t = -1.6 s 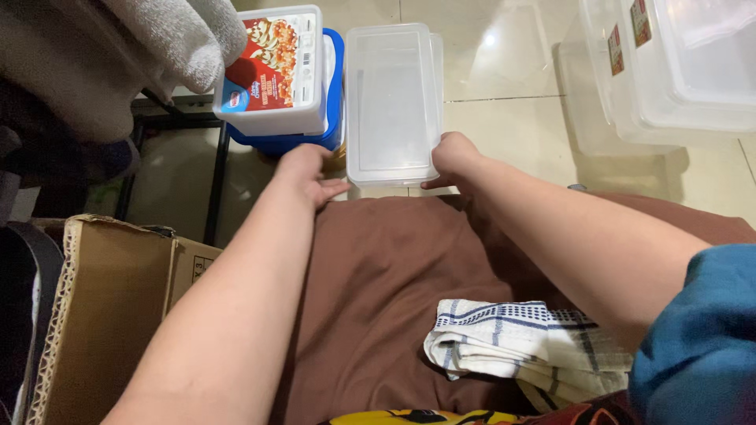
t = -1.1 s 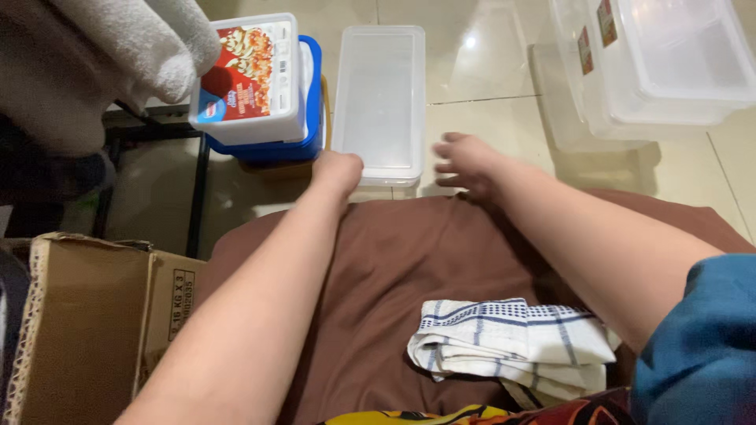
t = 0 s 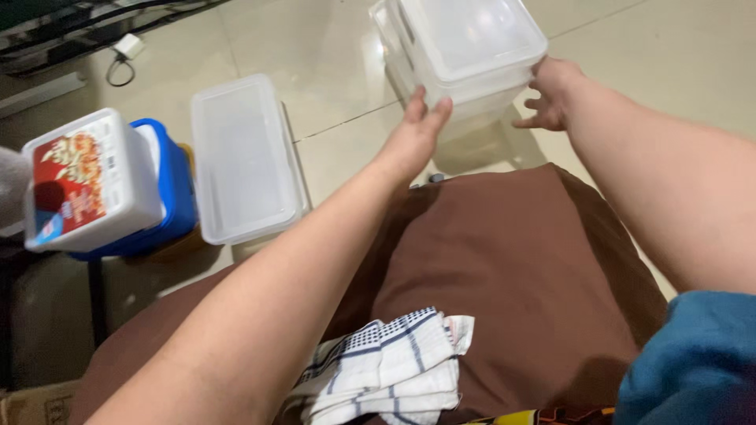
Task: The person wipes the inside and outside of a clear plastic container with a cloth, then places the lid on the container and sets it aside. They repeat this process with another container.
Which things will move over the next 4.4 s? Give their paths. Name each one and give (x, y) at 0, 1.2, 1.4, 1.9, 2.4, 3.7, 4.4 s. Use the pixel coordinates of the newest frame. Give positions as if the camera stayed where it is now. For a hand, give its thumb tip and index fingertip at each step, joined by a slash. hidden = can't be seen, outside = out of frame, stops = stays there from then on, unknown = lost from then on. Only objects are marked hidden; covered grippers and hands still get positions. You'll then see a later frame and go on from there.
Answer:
clear plastic container base: (465, 47) (474, 58) (490, 57) (492, 50) (381, 87) (327, 265) (322, 271)
translucent rectangular lid: (472, 21) (478, 31) (494, 36) (498, 26) (376, 71) (322, 260) (316, 269)
left hand: (449, 96)/(420, 83) (461, 133)/(423, 107) (485, 147)/(443, 113) (495, 147)/(442, 117) (305, 95)/(276, 63) (185, 273)/(229, 267) (156, 391)/(131, 354)
right hand: (540, 56)/(534, 60) (538, 127)/(540, 122) (560, 127)/(555, 125) (574, 44)/(565, 49) (461, 123)/(459, 107) (313, 120)/(335, 139) (368, 188)/(373, 173)

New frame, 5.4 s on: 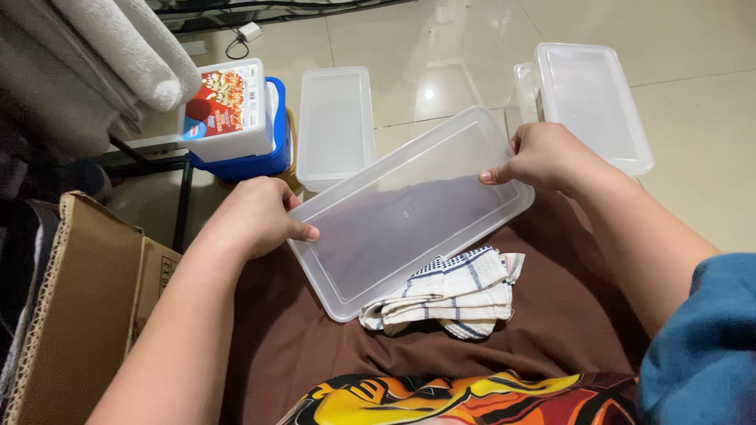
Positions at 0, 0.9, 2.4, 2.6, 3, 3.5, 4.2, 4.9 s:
translucent rectangular lid: (409, 213) (414, 213) (410, 214) (410, 213) (413, 211) (411, 211) (409, 192) (412, 187)
left hand: (315, 240)/(291, 223) (319, 236)/(298, 212) (333, 258)/(294, 220) (333, 257)/(294, 220) (333, 254)/(293, 219) (320, 244)/(292, 230) (314, 226)/(300, 216) (318, 238)/(318, 216)
right hand: (485, 183)/(519, 161) (485, 182)/(520, 160) (498, 178)/(521, 178) (509, 175)/(518, 174) (516, 168)/(514, 171) (519, 143)/(510, 162) (431, 226)/(405, 214) (424, 205)/(402, 190)

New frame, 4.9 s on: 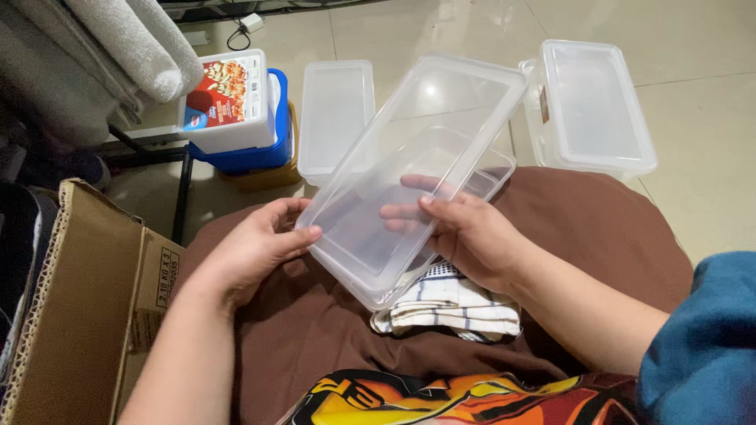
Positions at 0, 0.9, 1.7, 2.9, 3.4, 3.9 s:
clear plastic container base: (404, 213) (401, 202) (362, 185) (332, 154) (348, 179) (357, 202)
translucent rectangular lid: (412, 177) (569, 102) (580, 136) stops
white and blue checked cloth: (449, 307) (449, 307) (449, 307) (444, 292) (479, 129) (381, 188)
left hand: (319, 230)/(319, 209) (313, 231)/(324, 206) (268, 186)/(283, 186) (221, 171)/(264, 163) (236, 197)/(282, 185) (248, 205)/(286, 198)
right hand: (424, 196)/(402, 182) (571, 115)/(553, 114) (571, 150)/(540, 170) (412, 324)/(386, 286) (470, 86)/(462, 99) (402, 219)/(376, 167)

